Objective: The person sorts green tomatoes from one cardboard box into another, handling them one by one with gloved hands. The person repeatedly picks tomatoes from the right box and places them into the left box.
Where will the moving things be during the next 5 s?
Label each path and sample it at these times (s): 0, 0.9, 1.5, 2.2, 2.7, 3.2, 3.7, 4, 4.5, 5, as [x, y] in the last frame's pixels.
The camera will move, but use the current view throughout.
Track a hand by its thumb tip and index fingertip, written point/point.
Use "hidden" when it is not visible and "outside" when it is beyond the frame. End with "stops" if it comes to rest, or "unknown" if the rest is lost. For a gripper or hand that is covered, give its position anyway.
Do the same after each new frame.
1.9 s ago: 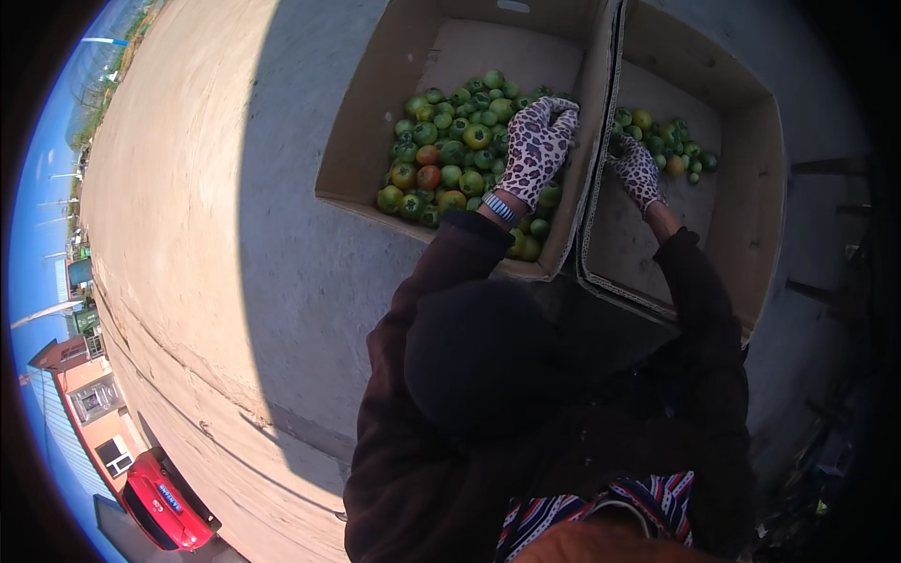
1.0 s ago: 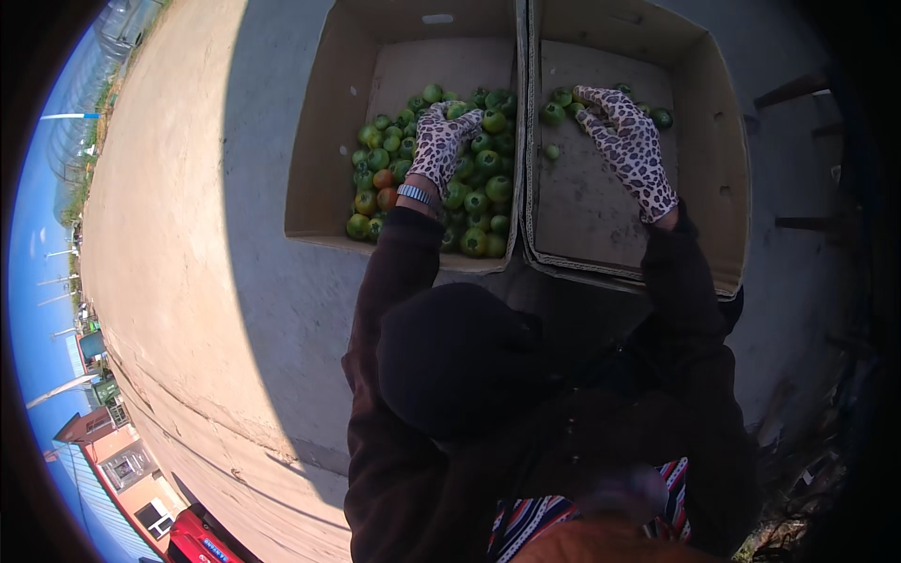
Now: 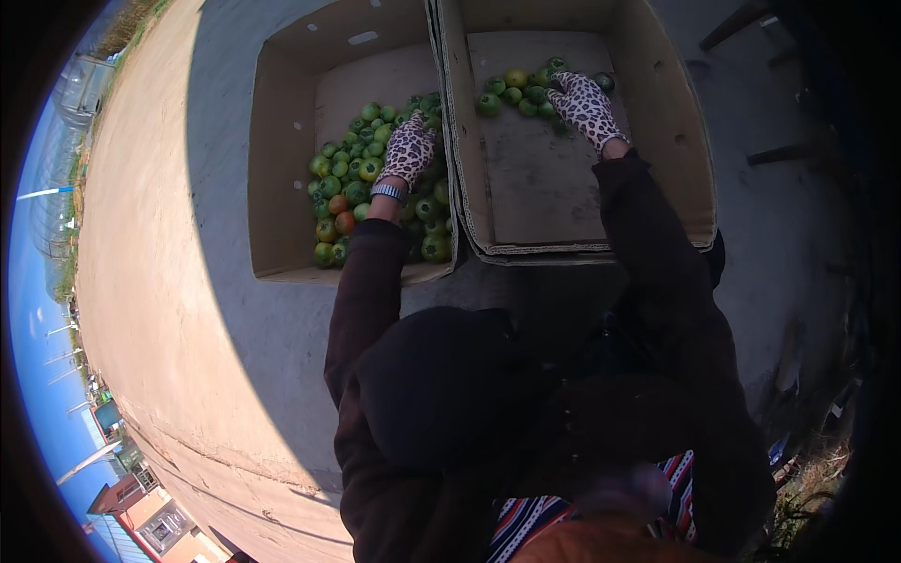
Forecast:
small pale green tomato: hidden hidden hidden hidden hidden [588, 114] [440, 136] [372, 106] hidden hidden
left hand: [428, 128]/[421, 115] [457, 99]/[450, 75] [339, 160]/[339, 147] [349, 178]/[338, 176] [337, 116]/[342, 111] [326, 116]/[332, 110] [426, 150]/[427, 114] [366, 106]/[368, 91] [380, 142]/[376, 130] [389, 151]/[388, 133]
right hand: [551, 90]/[555, 76] [494, 77]/[492, 50] [492, 96]/[483, 73] [496, 100]/[492, 85] [607, 95]/[609, 82] [586, 116]/[596, 103] [442, 148]/[433, 114] [463, 109]/[455, 74] [478, 108]/[474, 87] [502, 88]/[502, 70]

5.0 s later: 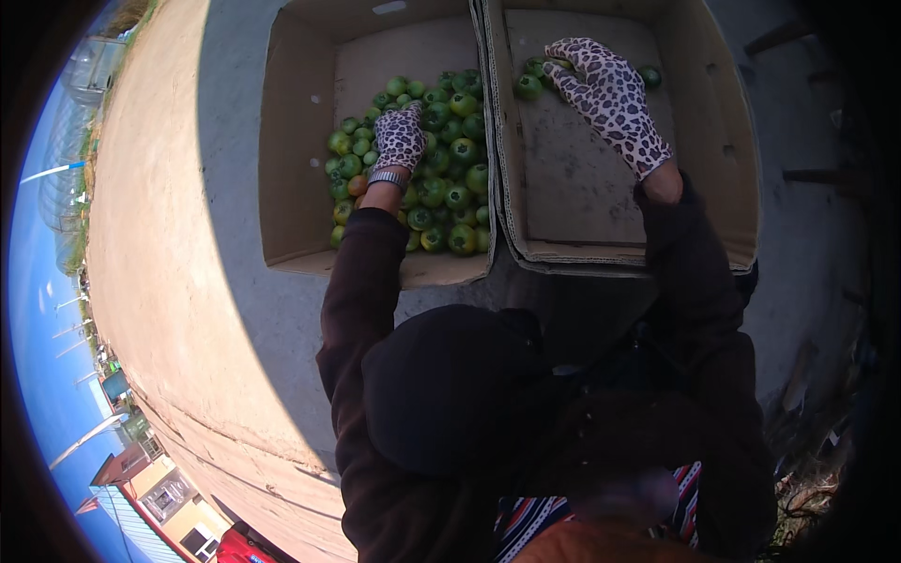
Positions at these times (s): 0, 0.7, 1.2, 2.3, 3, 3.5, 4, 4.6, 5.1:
light green tomato: [597, 99] [597, 99] [597, 99] [597, 99] [597, 99] [597, 98] [469, 90] hidden hidden
left hand: [416, 125]/[415, 106] [343, 79]/[332, 66] [364, 70]/[365, 57] [396, 119]/[369, 112] [381, 108]/[352, 97] [399, 67]/[403, 53] [505, 91]/[498, 50] [403, 160]/[386, 140] [419, 179]/[400, 164]
right hand: [552, 68]/[553, 48] [609, 97]/[607, 85] [611, 103]/[623, 89] [524, 94]/[514, 73] [626, 74]/[629, 63] [599, 109]/[609, 94] [515, 109]/[504, 68] [533, 90]/[526, 65] [539, 86]/[534, 68]

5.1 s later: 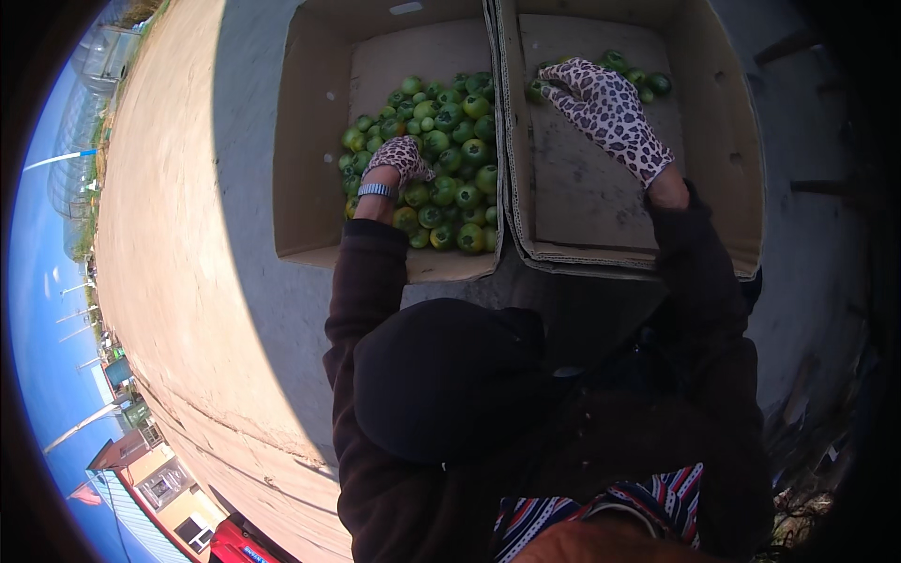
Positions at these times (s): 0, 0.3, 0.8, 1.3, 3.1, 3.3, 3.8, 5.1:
small yellow-green tomato: hidden [612, 110] [612, 110] hidden hidden [605, 111] [509, 106] hidden
left hand: [432, 177]/[413, 162] [419, 178]/[408, 160] [414, 160]/[406, 146] [501, 98]/[507, 77] [386, 78]/[388, 69] [400, 74]/[405, 65] [507, 120]/[509, 90] [418, 155]/[396, 150]
right hand: [551, 89]/[547, 72] [628, 40]/[628, 30] [632, 117]/[628, 106] [557, 73]/[560, 47] [616, 117]/[609, 97] [608, 110]/[611, 89] [519, 124]/[513, 85] [576, 61]/[569, 41]

